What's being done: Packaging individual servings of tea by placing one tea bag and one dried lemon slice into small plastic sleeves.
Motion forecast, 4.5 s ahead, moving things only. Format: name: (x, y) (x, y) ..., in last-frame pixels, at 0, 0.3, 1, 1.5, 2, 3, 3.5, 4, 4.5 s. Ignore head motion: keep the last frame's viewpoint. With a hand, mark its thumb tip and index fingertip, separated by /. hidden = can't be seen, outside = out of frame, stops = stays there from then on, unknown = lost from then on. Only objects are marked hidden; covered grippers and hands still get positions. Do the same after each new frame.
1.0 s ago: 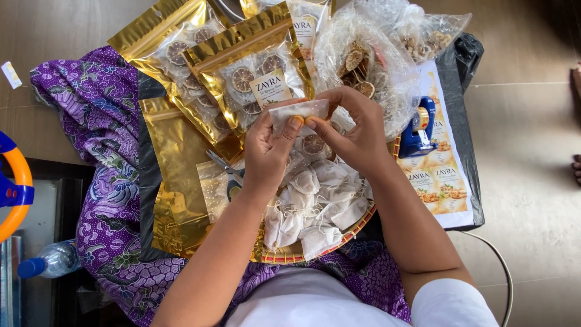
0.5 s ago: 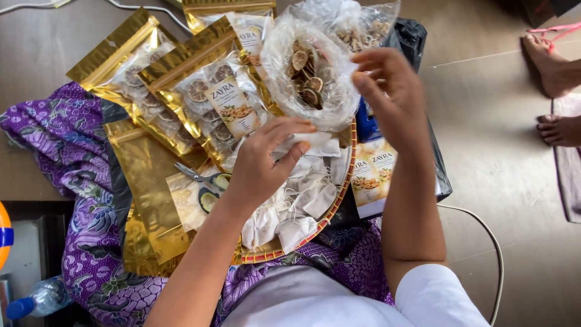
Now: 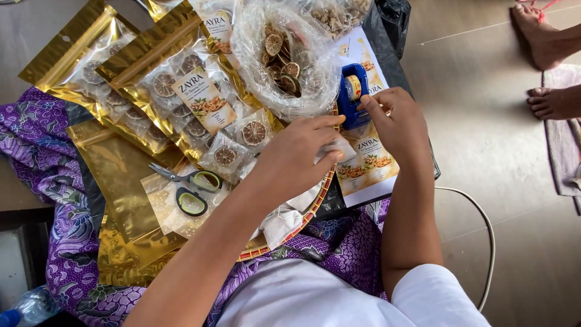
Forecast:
small clear plastic sleeve with tea bag and dried lemon slice: (338, 150) (355, 148) hidden hidden hidden (189, 101) (196, 102) (203, 104) (204, 109)
left hand: (339, 153)/(341, 144) (356, 153)/(354, 141) (353, 160)/(349, 150) (354, 159)/(349, 151) (355, 156)/(351, 149) (179, 113)/(183, 87) (189, 116)/(190, 91) (198, 119)/(199, 93) (201, 121)/(201, 96)
right hand: (364, 96)/(364, 106) (365, 99)/(362, 108) (365, 112)/(366, 121) (363, 119)/(365, 123) (363, 120)/(366, 125) (201, 129)/(221, 44) (208, 122)/(222, 55) (214, 120)/(222, 59) (211, 117)/(219, 60)

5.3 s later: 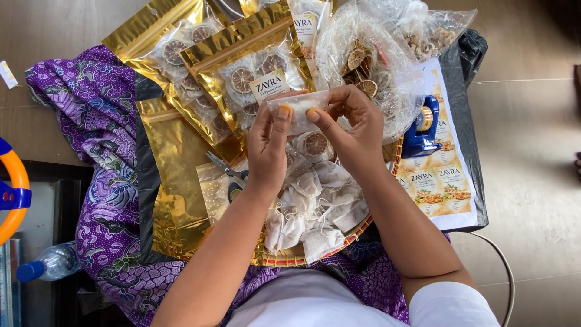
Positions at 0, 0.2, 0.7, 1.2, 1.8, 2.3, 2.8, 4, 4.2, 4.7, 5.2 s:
small clear plastic sleeve with tea bag and dried lemon slice: (299, 111) (296, 112) (296, 115) (297, 113) (303, 110) (298, 103) (301, 95) (280, 99) (287, 106) (297, 109) (294, 115)
left hand: (280, 113)/(289, 99) (276, 108)/(290, 99) (320, 133)/(304, 93) (319, 126)/(306, 89) (293, 110)/(290, 119) (281, 104)/(282, 114) (296, 113)/(287, 100) (287, 112)/(279, 92) (289, 113)/(286, 100) (304, 116)/(300, 104) (274, 106)/(285, 95)
right hand: (306, 113)/(318, 102) (309, 112)/(318, 107) (317, 103)/(323, 106) (313, 110)/(321, 108) (309, 114)/(317, 111) (299, 122)/(308, 116) (304, 116)/(317, 115) (288, 138)/(293, 103) (308, 113)/(320, 80) (312, 113)/(320, 110) (311, 116)/(319, 112)

